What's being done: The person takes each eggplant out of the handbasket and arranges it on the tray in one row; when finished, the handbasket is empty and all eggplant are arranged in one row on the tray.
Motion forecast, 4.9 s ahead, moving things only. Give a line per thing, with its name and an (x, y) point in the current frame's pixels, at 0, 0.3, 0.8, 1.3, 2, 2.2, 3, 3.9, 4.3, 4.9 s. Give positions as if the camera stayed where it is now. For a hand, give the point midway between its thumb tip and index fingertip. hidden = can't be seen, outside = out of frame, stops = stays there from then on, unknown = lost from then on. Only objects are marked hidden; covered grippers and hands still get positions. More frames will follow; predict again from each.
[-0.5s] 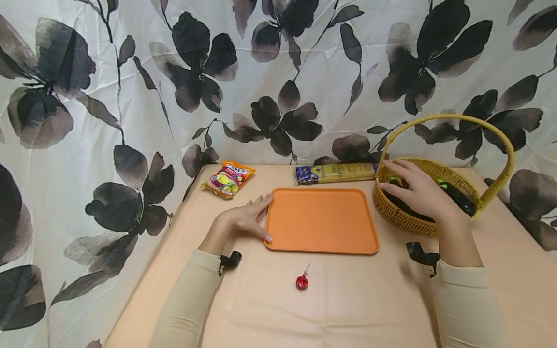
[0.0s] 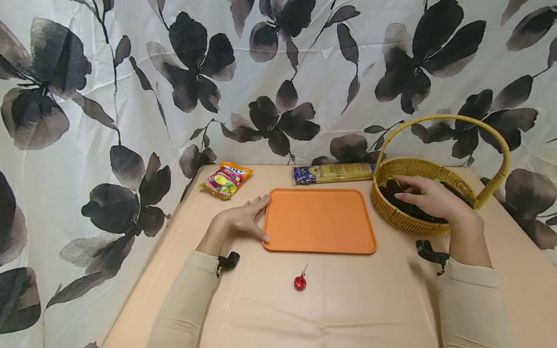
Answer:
dark purple eggplant: (400, 201) (400, 201) (400, 201) (399, 201) (399, 200) (396, 193) (377, 176) (323, 188) (309, 199) (296, 212)
right hand: (393, 186) (392, 192) (392, 191) (391, 194) (394, 196) (396, 187) (376, 170) (323, 183) (306, 195) (290, 209)

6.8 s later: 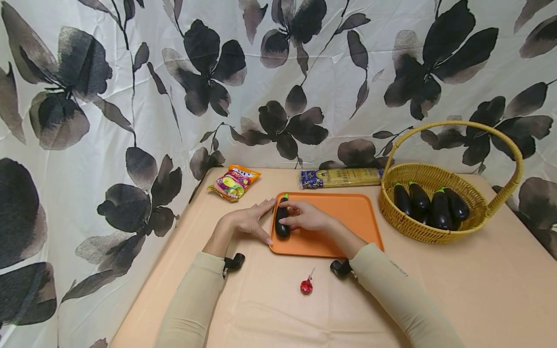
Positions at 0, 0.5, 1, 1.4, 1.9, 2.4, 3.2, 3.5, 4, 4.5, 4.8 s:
dark purple eggplant: (440, 210) (440, 210) (440, 210) (440, 210) (440, 210) (440, 210) (440, 210) (440, 210) (440, 210) (433, 206) (430, 204)
right hand: (277, 214) (282, 211) (298, 204) (313, 196) (353, 182) (391, 174) (421, 183) (426, 189) (434, 193) (431, 197) (425, 199)

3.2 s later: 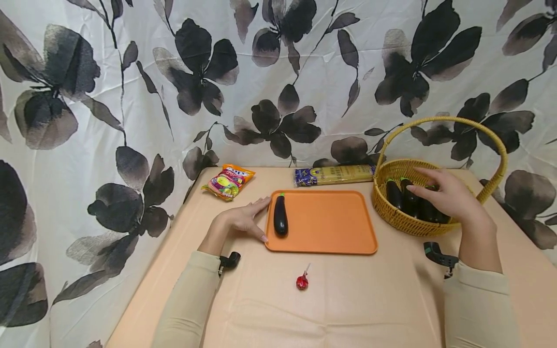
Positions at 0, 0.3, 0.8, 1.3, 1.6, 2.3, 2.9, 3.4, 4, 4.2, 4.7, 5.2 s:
dark purple eggplant: (427, 208) (427, 208) (427, 208) (423, 200) (420, 198) (410, 181) (381, 176) (350, 180) (324, 197) (320, 200) (310, 195) (310, 202)
right hand: (412, 178) (417, 184) (424, 188) (421, 192) (415, 194) (407, 176) (379, 174) (348, 178) (318, 194) (314, 196) (303, 192) (303, 200)

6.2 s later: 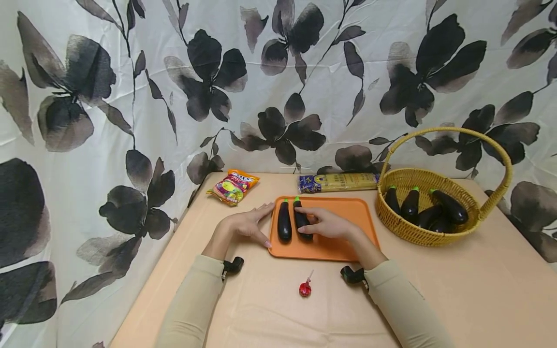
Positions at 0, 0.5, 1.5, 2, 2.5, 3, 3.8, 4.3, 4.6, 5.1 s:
right hand: (295, 220) (292, 222) (295, 222) (292, 222) (303, 210) (337, 187) (393, 181) (405, 194) (408, 197) (407, 200)

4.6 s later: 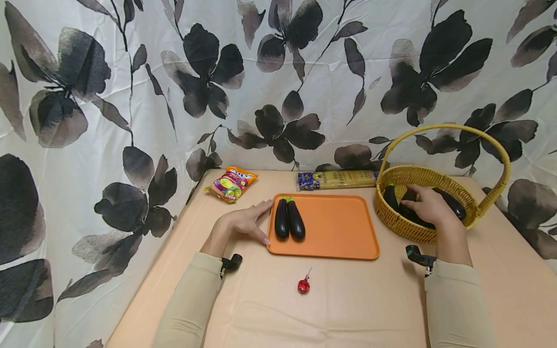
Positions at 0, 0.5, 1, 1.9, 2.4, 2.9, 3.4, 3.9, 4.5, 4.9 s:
dark purple eggplant: (407, 200) (404, 196) (404, 194) (402, 190) (404, 190) (409, 178) (415, 174) (402, 175) (367, 175) (356, 177)
right hand: (406, 193) (405, 196) (404, 195) (401, 194) (400, 192) (412, 177) (420, 176) (409, 176) (369, 176) (356, 179)

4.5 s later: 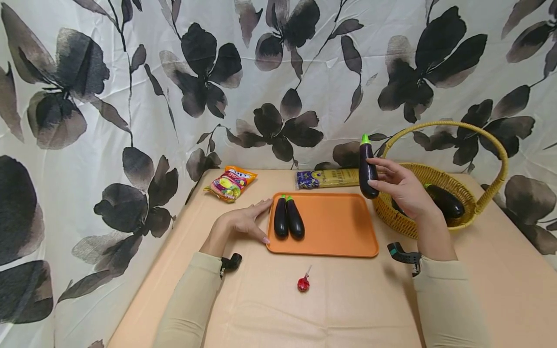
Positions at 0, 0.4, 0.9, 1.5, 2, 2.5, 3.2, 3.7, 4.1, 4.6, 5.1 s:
dark purple eggplant: (368, 169) (357, 172) (340, 179) (325, 191) (316, 201) (313, 210) (312, 213) (312, 216) (308, 221) stops
right hand: (368, 171) (356, 174) (339, 181) (322, 193) (312, 204) (308, 214) (307, 216) (304, 219) (300, 220) (302, 217) (321, 201)

